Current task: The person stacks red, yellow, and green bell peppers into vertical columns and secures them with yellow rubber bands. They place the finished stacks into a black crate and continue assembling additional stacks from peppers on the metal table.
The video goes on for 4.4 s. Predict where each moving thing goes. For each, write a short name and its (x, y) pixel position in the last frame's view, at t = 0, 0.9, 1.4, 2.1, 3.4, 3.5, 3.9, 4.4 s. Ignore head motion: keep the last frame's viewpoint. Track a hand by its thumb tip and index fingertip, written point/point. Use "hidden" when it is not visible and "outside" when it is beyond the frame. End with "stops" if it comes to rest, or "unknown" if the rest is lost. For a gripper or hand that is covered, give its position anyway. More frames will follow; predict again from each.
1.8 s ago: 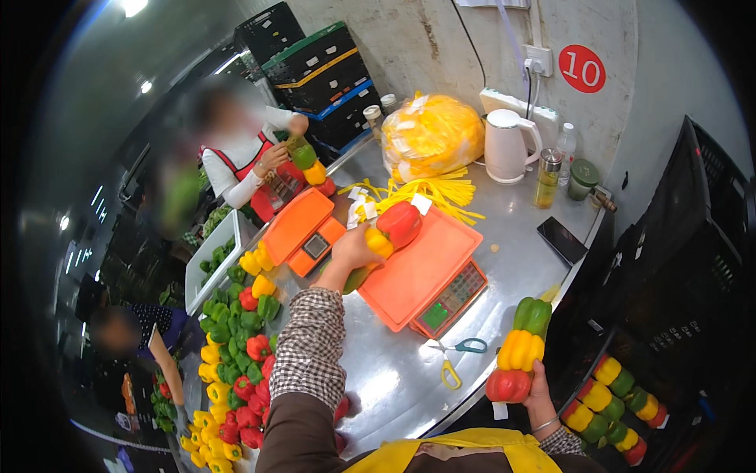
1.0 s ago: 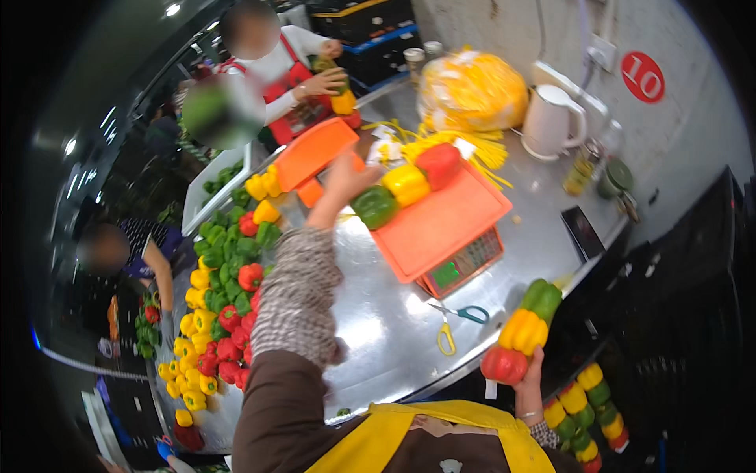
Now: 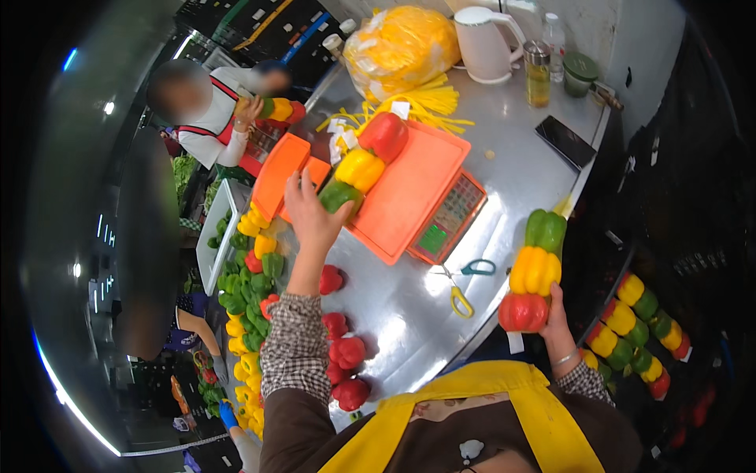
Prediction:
wrapped stack of red, yellow and green peppers: (360, 169) (303, 309) (368, 389) (369, 390) (369, 371) (369, 367) (376, 341) (386, 319)
wrapped stack of red, yellow and green peppers: (535, 271) (378, 170) (393, 168) stops
left hand: (345, 204)/(307, 170) (309, 312)/(305, 290) (354, 400)/(362, 369) (358, 395)/(373, 371) (354, 378)/(370, 354) (357, 374)/(371, 350) (376, 343)/(380, 327) (397, 317)/(382, 310)
right hand: (551, 281)/(531, 273) (375, 166)/(382, 158) (475, 208)/(477, 213) (475, 293)/(485, 294) (478, 293)/(487, 295) (479, 293)/(488, 294) (479, 275)/(484, 274) (386, 150)/(403, 138)

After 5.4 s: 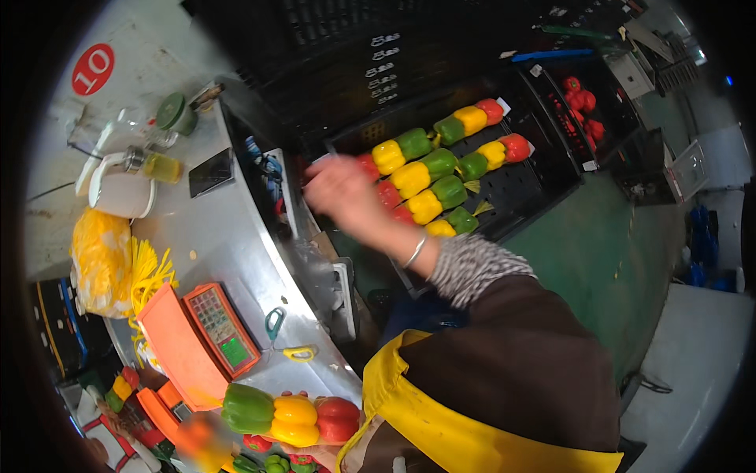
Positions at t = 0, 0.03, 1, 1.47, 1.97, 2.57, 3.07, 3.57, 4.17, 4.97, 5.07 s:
wrapped stack of red, yellow and green peppers: (294, 420) (292, 422) (312, 430) (366, 470) (379, 430) (360, 446) (351, 456) (359, 460) (347, 464) (309, 392) (320, 384)
wrapped stack of red, yellow and green peppers: (493, 155) (493, 155) (465, 195) (179, 368) (170, 379) (170, 379) (170, 379) (171, 368) (160, 344) (469, 165) (483, 160)
left hand: (277, 432)/(273, 394) (276, 432)/(273, 394) (294, 452)/(294, 409) outside/(340, 464) (434, 452)/(421, 450) (358, 471)/(351, 451) outside/(326, 442) outside/(338, 449) (331, 472)/(318, 444) (291, 406)/(305, 365) (295, 403)/(311, 358)
right hand: (306, 206)/(306, 170) (348, 175)/(354, 149) (501, 206)/(472, 208) (198, 374)/(182, 358) (205, 356)/(183, 327) (355, 357)/(350, 354) (320, 351)/(315, 347) (160, 357)/(159, 306) (144, 317)/(152, 325) (485, 151)/(469, 148) (492, 146)/(482, 145)

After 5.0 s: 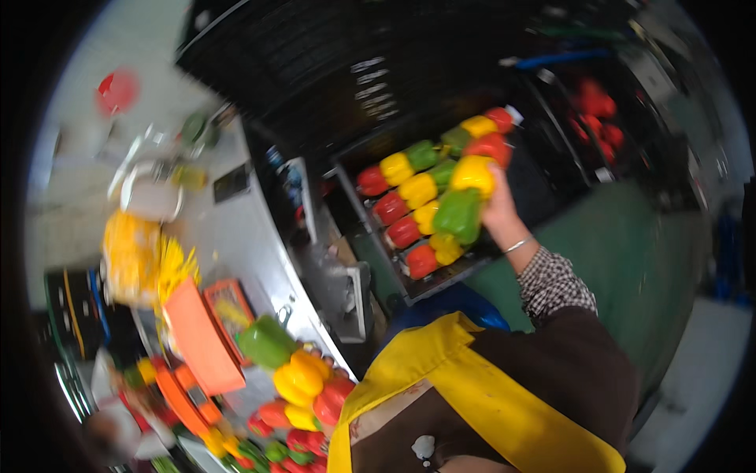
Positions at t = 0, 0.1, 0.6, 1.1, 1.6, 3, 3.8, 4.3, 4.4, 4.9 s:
wrapped stack of red, yellow and green peppers: (302, 378) (311, 372) (322, 416) (306, 422) (297, 431) (300, 431) (301, 430) (309, 422) (309, 425) (302, 425)
wrapped stack of red, yellow and green peppers: (472, 179) (492, 173) (496, 178) hidden hidden hidden hidden hidden hidden hidden
bundle of yellow bands with white tags: (175, 270) (175, 270) (175, 270) (175, 270) (190, 281) (199, 218) (130, 241) (154, 258) (158, 278) (158, 278)
single yellow band with white tag: hidden hidden hidden hidden hidden hidden hidden (74, 286) (83, 365) (205, 374)
left hand: (283, 387)/(301, 353) (285, 384)/(307, 348) (303, 437)/(305, 399) (294, 440)/(298, 405) (287, 443)/(290, 411) (295, 447)/(297, 417) (295, 450)/(298, 416) (302, 443)/(297, 407) (303, 446)/(297, 413) (296, 446)/(287, 413)
right hand: (488, 164)/(474, 161) (501, 158)/(492, 157) (469, 129)/(470, 127) (148, 314)/(149, 310) (168, 298)/(168, 294) (165, 232)/(169, 224) (99, 229)/(99, 218) (52, 189)/(56, 183) unknown

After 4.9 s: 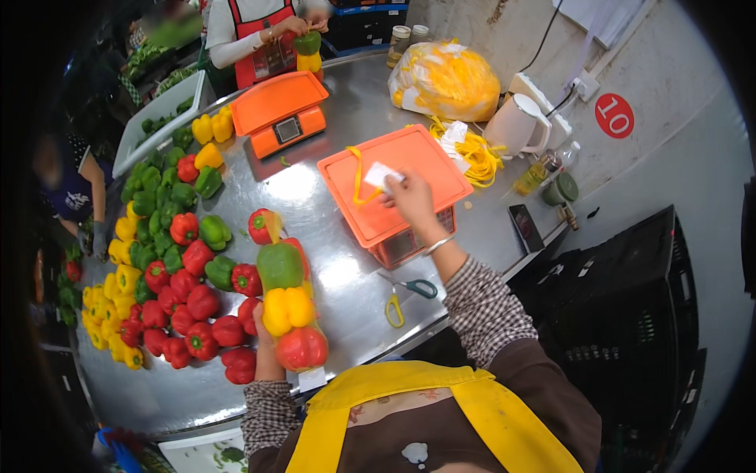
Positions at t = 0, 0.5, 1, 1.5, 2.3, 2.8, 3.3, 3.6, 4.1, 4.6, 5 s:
single yellow band with white tag: (358, 187) (448, 217) (362, 125) (377, 157) (353, 201) stops
left hand: (256, 302)/(295, 286) (258, 295)/(299, 284) (258, 299)/(300, 286) (260, 300)/(302, 287) (255, 293)/(298, 285) (258, 293)/(298, 287) (257, 297)/(295, 288) (259, 293)/(296, 284) (264, 291)/(297, 282) (269, 293)/(299, 283) (261, 299)/(298, 285)
right hand: (389, 176)/(388, 180) (457, 153)/(453, 151) (444, 51)/(436, 45) (447, 138)/(441, 136) (485, 255)/(485, 257) (430, 198)/(440, 179) (477, 253)/(486, 243) (475, 252)/(476, 249) (475, 257)/(473, 256) stops

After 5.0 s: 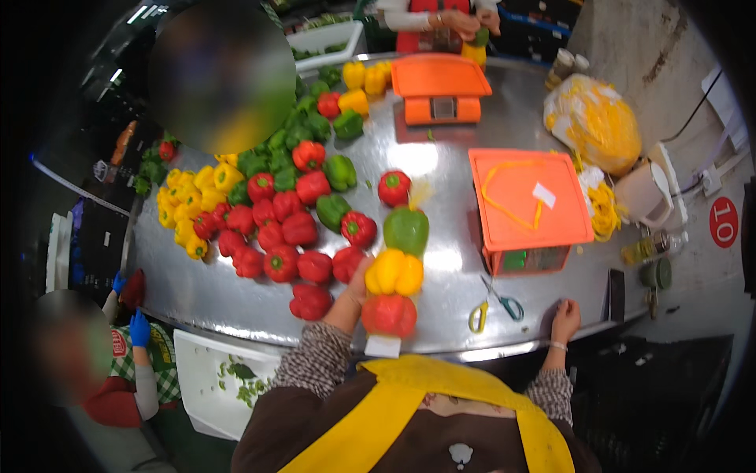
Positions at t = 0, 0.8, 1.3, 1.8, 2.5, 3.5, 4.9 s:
wrapped stack of red, yellow and green peppers: (395, 273) (348, 257) (277, 331) (289, 317) (301, 326) (423, 285) (560, 260)
single yellow band with white tag: (491, 202) (491, 202) (491, 202) (487, 203) (412, 344) (424, 348) (424, 348)
left hand: (367, 251)/(405, 254) (305, 254)/(366, 233) (238, 332)/(284, 297) (253, 315)/(303, 286) (265, 329)/(312, 300) (333, 281)/(361, 250) (399, 361)/(402, 349)
right hand: (566, 300)/(565, 300) (487, 262)/(488, 252) (436, 256)/(440, 244) (502, 215)/(509, 206) (436, 343)/(437, 334) (439, 299)/(426, 260) (552, 277)/(579, 254)

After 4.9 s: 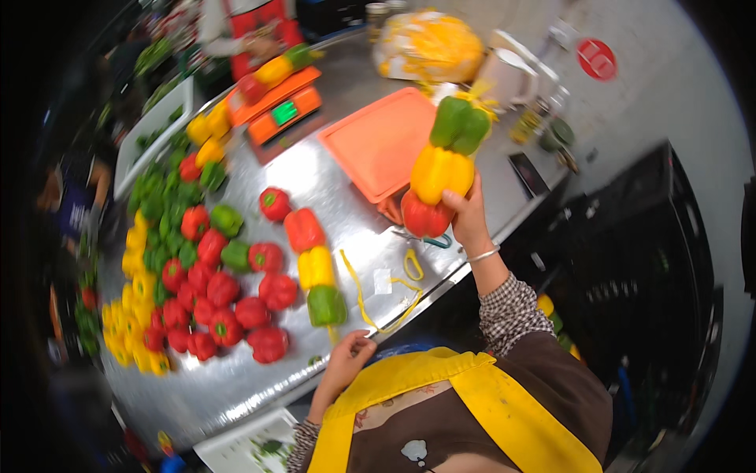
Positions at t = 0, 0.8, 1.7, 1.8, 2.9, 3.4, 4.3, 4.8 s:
wrapped stack of red, yellow and green peppers: (315, 267) (315, 267) (315, 267) (315, 267) (310, 265) (298, 255) (381, 124) (381, 124)
wrapped stack of red, yellow and green peppers: (442, 174) (563, 382) (556, 376) (555, 375) hidden hidden hidden hidden
left hand: (371, 347)/(368, 336) (412, 331)/(408, 326) (388, 323)/(383, 321) (388, 325)/(383, 323) (319, 294)/(306, 277) (316, 304)/(290, 252) (422, 224)/(423, 201) (430, 301)/(434, 290)
right hand: (443, 191)/(458, 159) (567, 382)/(566, 382) (551, 385)/(560, 366) (550, 384)/(559, 365) (486, 308)/(483, 298) (349, 281)/(341, 239) (417, 223)/(417, 231) (408, 257)/(415, 262)

